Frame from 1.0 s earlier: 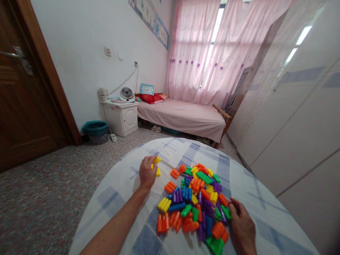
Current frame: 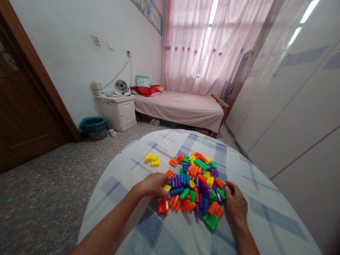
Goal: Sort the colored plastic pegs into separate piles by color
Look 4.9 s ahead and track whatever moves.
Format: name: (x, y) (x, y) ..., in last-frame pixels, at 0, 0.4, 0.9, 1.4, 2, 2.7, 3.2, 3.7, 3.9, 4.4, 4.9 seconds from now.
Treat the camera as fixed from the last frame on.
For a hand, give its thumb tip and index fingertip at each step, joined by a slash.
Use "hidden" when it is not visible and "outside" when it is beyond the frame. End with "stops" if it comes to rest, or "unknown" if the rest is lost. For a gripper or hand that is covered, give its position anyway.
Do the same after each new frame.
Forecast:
yellow plastic peg block: (167, 188) (152, 165) (151, 161) stops
yellow plastic peg block: (192, 184) (192, 184) (192, 184) (192, 184) (184, 167) (165, 160) (152, 156) (152, 156) hidden hidden hidden
yellow plastic peg block: hidden hidden hidden hidden (197, 176) (197, 176) (198, 175) (180, 158) (155, 151) (153, 153) (151, 155)
left hand: (169, 199)/(166, 189) (155, 170)/(155, 159) (155, 163)/(155, 157) (193, 188)/(194, 181) (184, 168)/(185, 168) (166, 157)/(168, 156) (195, 180)/(199, 171) (180, 161)/(185, 154) (154, 154)/(158, 147) (159, 156)/(158, 152) (181, 172)/(182, 168)

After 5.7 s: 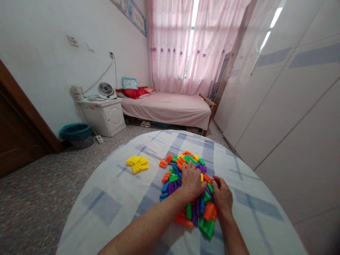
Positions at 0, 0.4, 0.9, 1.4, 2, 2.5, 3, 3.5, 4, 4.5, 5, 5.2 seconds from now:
yellow plastic peg block: (202, 177) (193, 170) (130, 161) (133, 168) (127, 166) (127, 166) (127, 166) (127, 166) hidden hidden hidden hidden
orange plastic peg block: (163, 164) (163, 164) (163, 164) (163, 164) (163, 164) (163, 164) (163, 168) (157, 171) (157, 161) (157, 151) stops
orange plastic peg block: (169, 159) (169, 159) (169, 159) (169, 159) (169, 159) (169, 159) (169, 159) (169, 159) (169, 159) (169, 158) (157, 144) (156, 147)
left hand: (207, 182)/(202, 175) (194, 170)/(194, 167) (131, 162)/(132, 158) (135, 167)/(138, 163) (155, 180)/(158, 178) (162, 172)/(167, 165) (165, 171)/(166, 169) (158, 175)/(160, 172) (158, 154)/(160, 153) (172, 163)/(173, 157) (157, 147)/(158, 144) (156, 149)/(157, 148)

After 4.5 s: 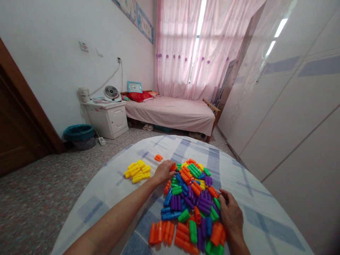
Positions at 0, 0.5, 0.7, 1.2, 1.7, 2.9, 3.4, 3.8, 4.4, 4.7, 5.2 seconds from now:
orange plastic peg block: (173, 166) (160, 151) (159, 154) (155, 153) stops
orange plastic peg block: (185, 174) (185, 174) (185, 174) (187, 173) (164, 151) (166, 148) (162, 152) (160, 154) stops
orange plastic peg block: hidden hidden hidden hidden (192, 162) (192, 162) (192, 162) (192, 161) (183, 155) (167, 150) (168, 153)
left hand: (176, 172)/(176, 165) (160, 154)/(161, 150) (159, 155)/(160, 155) (190, 181)/(189, 168) (166, 155)/(164, 146) (165, 150)/(167, 150) (170, 157)/(174, 157) (189, 162)/(189, 159) (181, 154)/(181, 152) (166, 149)/(167, 149) (190, 158)/(192, 155)

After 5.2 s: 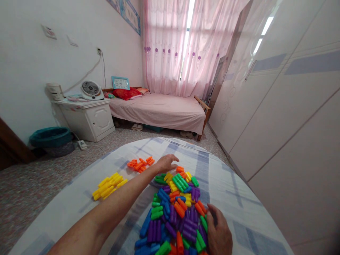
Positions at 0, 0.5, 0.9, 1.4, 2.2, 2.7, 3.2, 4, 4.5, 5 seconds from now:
orange plastic peg block: (180, 169) (172, 160) (148, 156) (148, 157) (148, 157) (148, 157) hidden hidden hidden hidden
orange plastic peg block: (183, 175) (183, 175) (183, 175) (183, 173) (145, 155) (142, 158) (142, 158) hidden hidden hidden
left hand: (176, 166)/(178, 162) (171, 164)/(174, 159) (146, 158)/(147, 158) (185, 173)/(183, 168) (146, 156)/(146, 154) (163, 181)/(169, 176) (150, 198)/(155, 192) (145, 227)/(148, 207) (144, 202)/(150, 198) (146, 202)/(153, 197)

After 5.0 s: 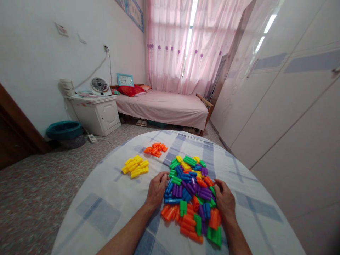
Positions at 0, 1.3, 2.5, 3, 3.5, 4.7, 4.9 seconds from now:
orange plastic peg block: (201, 183) (201, 183) (194, 169) (150, 146) (148, 153) hidden hidden
orange plastic peg block: (209, 182) (209, 182) (209, 182) (209, 182) (209, 182) (151, 148) (150, 148)
left hand: (167, 175)/(171, 173) (169, 179)/(172, 175) (194, 172)/(194, 169) (151, 145)/(151, 147) (191, 164)/(193, 163) (151, 148)/(152, 146) (150, 153)/(151, 145)

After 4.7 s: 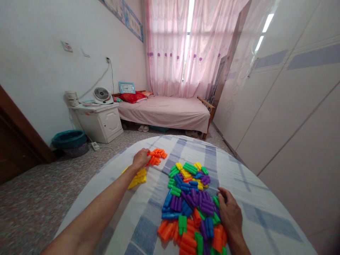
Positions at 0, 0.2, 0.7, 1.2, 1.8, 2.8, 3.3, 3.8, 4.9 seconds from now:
left hand: (149, 155)/(150, 153) (148, 160)/(149, 152) (146, 163)/(148, 157) (182, 176)/(183, 175) (185, 180)/(188, 175) (167, 179)/(169, 174) (166, 184)/(170, 181) (164, 184)/(170, 185) (175, 195)/(180, 189)
right hand: (220, 193)/(217, 189) (220, 193)/(218, 189) (220, 194)/(217, 189) (220, 194)/(217, 189) (220, 194)/(217, 189) (220, 194)/(217, 189) (220, 195)/(217, 190) (227, 205)/(226, 198) (228, 201)/(226, 195)

